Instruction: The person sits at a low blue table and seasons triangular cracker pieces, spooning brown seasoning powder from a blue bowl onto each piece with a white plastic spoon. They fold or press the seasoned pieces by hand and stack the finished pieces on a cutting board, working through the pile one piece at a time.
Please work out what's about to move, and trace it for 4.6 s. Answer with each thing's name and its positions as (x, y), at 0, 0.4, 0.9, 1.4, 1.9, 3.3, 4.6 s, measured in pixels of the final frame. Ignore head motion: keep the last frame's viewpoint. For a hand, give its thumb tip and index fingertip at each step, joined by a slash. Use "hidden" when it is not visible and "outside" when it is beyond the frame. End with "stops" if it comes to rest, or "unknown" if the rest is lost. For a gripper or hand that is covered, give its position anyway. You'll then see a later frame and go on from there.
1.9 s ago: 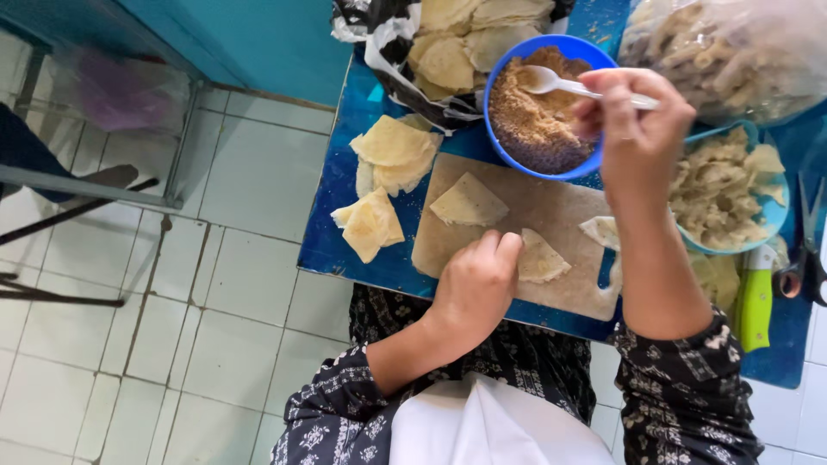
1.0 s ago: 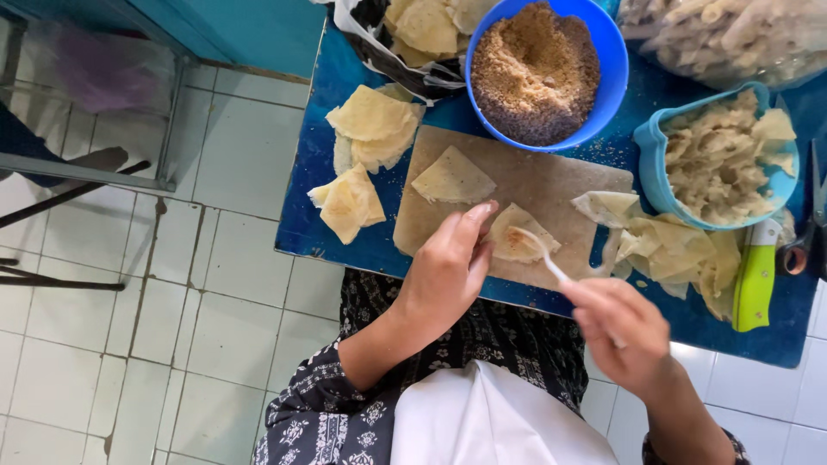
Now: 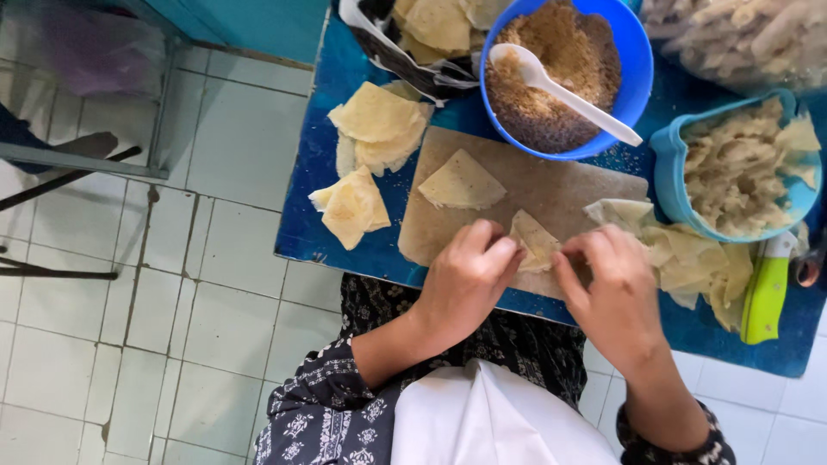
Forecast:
triangular pastry wrapper: (534, 243) (529, 244) (535, 241) (533, 242) (529, 246) (525, 237) (516, 249)
left hand: (520, 255)/(511, 248) (521, 256)/(514, 249) (516, 270)/(530, 248) (517, 275)/(531, 252) (503, 287)/(521, 256) (517, 253)/(513, 246) (503, 278)/(514, 261)
right hand: (558, 256)/(571, 253) (569, 254)/(568, 237) (557, 257)/(569, 241) (547, 258)/(553, 253) (568, 296)/(541, 263) (534, 262)/(534, 252) (526, 281)/(528, 266)

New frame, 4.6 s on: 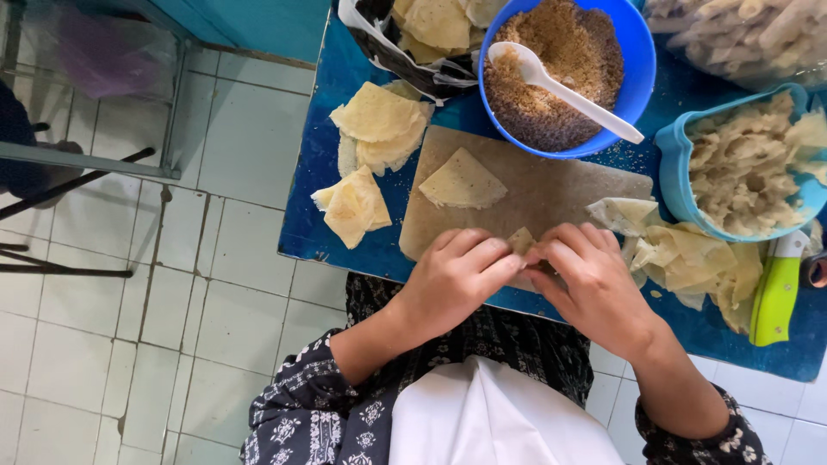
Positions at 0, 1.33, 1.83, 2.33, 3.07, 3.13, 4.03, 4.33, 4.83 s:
white plastic spoon: (565, 93) (565, 93) (565, 93) (565, 93) (565, 93) (565, 93) (586, 66) (631, 82) (673, 108)
triangular pastry wrapper: (522, 245) (528, 240) (524, 217) hidden hidden hidden hidden hidden hidden
triangular pastry wrapper: (461, 182) (461, 182) (461, 182) (468, 184) (522, 221) (521, 231) (509, 238) stops
left hand: (508, 274)/(519, 258) (502, 262)/(513, 226) (450, 200)/(440, 155) (442, 182)/(433, 173) (494, 210)/(492, 197) (494, 217)/(493, 201) (487, 229)/(487, 209) (482, 228)/(483, 206) (481, 229)/(480, 204)
right hand: (532, 278)/(534, 262) (541, 256)/(544, 229) (545, 224)/(549, 213) unknown

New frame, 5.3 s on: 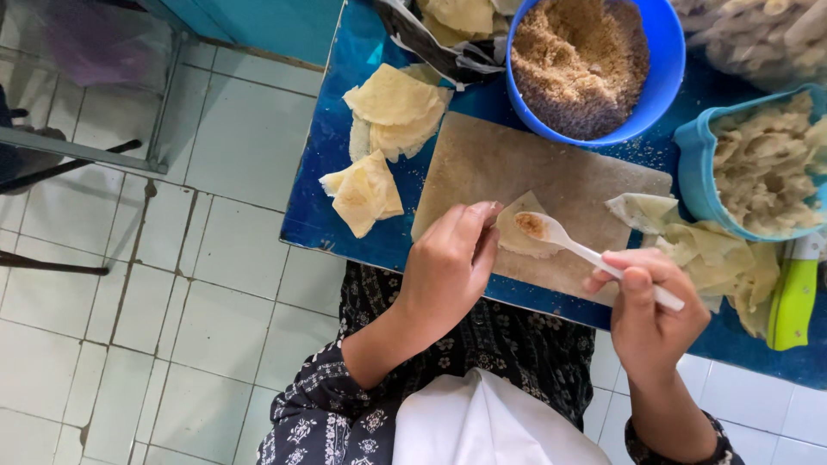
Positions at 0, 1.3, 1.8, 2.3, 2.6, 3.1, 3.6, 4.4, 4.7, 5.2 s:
white plastic spoon: (594, 258) (621, 81) stops
left hand: (494, 231)/(494, 205) (516, 236)/(512, 220) (517, 237)/(518, 209) (506, 251)/(520, 233) (500, 251)/(514, 236) (512, 235)/(509, 227) (502, 246)/(505, 237) (498, 257)/(512, 240) (506, 247)/(512, 232) (508, 253)/(524, 229)
right hand: (640, 269)/(613, 261) (571, 248)/(586, 239) (550, 237)/(559, 220) (546, 259)/(539, 238) (537, 241)/(542, 233) (538, 237)/(540, 227) (533, 251)/(531, 236) (532, 261)/(535, 245) stops

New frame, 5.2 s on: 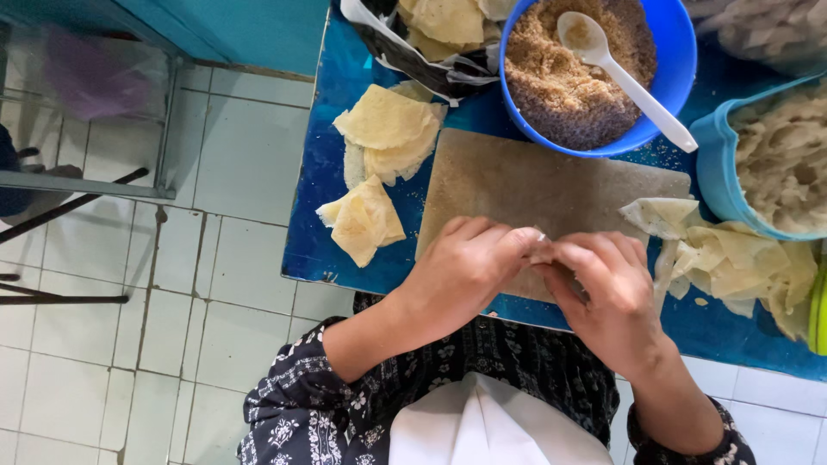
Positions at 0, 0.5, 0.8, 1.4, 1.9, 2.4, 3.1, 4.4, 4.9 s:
triangular pastry wrapper: (540, 248) (532, 238) (522, 219) hidden hidden hidden hidden hidden hidden
thin translucent triangular wrapper: (656, 216) (656, 216) (656, 216) (656, 216) (640, 214) (625, 230) (556, 214) (551, 206) (551, 206)
pale torn wrapper scrap: hidden hidden hidden hidden hidden hidden hidden (603, 228) (563, 253)
left hand: (518, 265)/(533, 240) (507, 269)/(517, 230) (504, 228)/(490, 171) (484, 239)/(473, 192) (599, 253)/(620, 189) (606, 243)/(620, 195) (513, 213)/(509, 200) (597, 228)/(614, 217) (550, 243)/(547, 237)
right hand: (546, 271)/(547, 249) (551, 267)/(545, 230) (538, 232)/(538, 200) outside (648, 227)/(651, 215) (631, 223)/(624, 211) (582, 194)/(590, 166) (682, 251)/(710, 226) (586, 246)/(576, 242)

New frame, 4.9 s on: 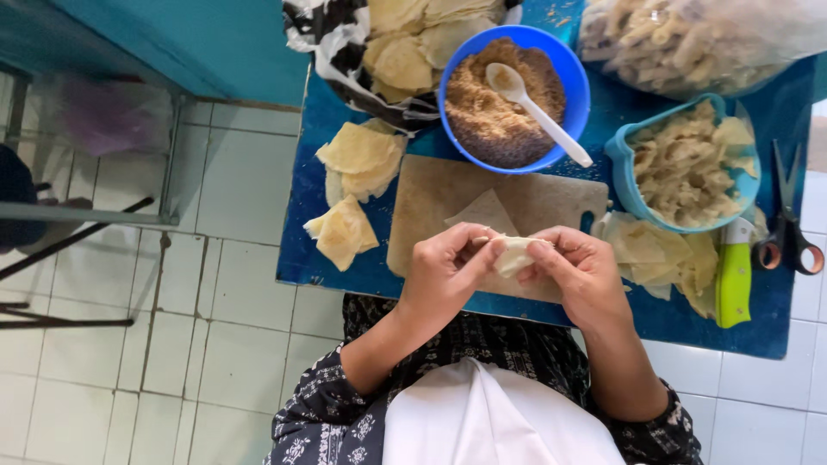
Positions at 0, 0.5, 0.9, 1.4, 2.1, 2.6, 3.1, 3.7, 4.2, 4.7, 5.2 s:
pale torn wrapper scrap: (514, 254) (500, 260) (494, 236) (488, 239) (485, 238) (487, 239) (489, 237) (499, 235) stops
left hand: (498, 246)/(498, 242) (477, 252)/(472, 244) (472, 220)/(465, 207) (461, 226)/(456, 205) (455, 228)/(452, 211) (460, 229)/(458, 211) (465, 243)/(461, 224) (475, 259)/(481, 238) stops
right hand: (536, 249)/(528, 246) (527, 252)/(528, 253) (522, 239)/(542, 244) (684, 223)/(664, 221) (636, 218)/(643, 208) (655, 236)/(669, 223) (518, 235)/(512, 212) (538, 223)/(533, 210) (537, 232)/(511, 195) (651, 233)/(637, 199) (596, 168)/(614, 147)

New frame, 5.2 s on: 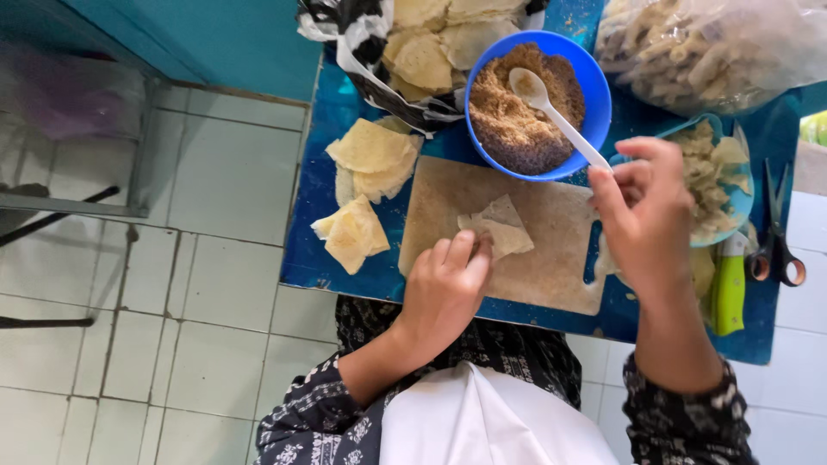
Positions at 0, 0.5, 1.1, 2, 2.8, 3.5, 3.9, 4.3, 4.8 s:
white plastic spoon: (561, 121) (565, 99) (612, 114) (550, 256) (585, 143) (559, 118) stops
left hand: (484, 262)/(487, 241) (489, 235)/(475, 220) (489, 230)/(480, 210) (477, 232)/(472, 198) (481, 235)/(467, 178) (479, 230)/(471, 179) (493, 235)/(496, 187) (490, 237)/(498, 191) (490, 240)/(502, 218)
right hand: (607, 177)/(626, 157) (581, 92)/(570, 102) (673, 108)/(647, 115) (596, 276)/(582, 264) (609, 166)/(629, 152) (533, 247)/(500, 203) (526, 245)/(536, 237) (531, 233)/(536, 217) (520, 254)/(509, 236)

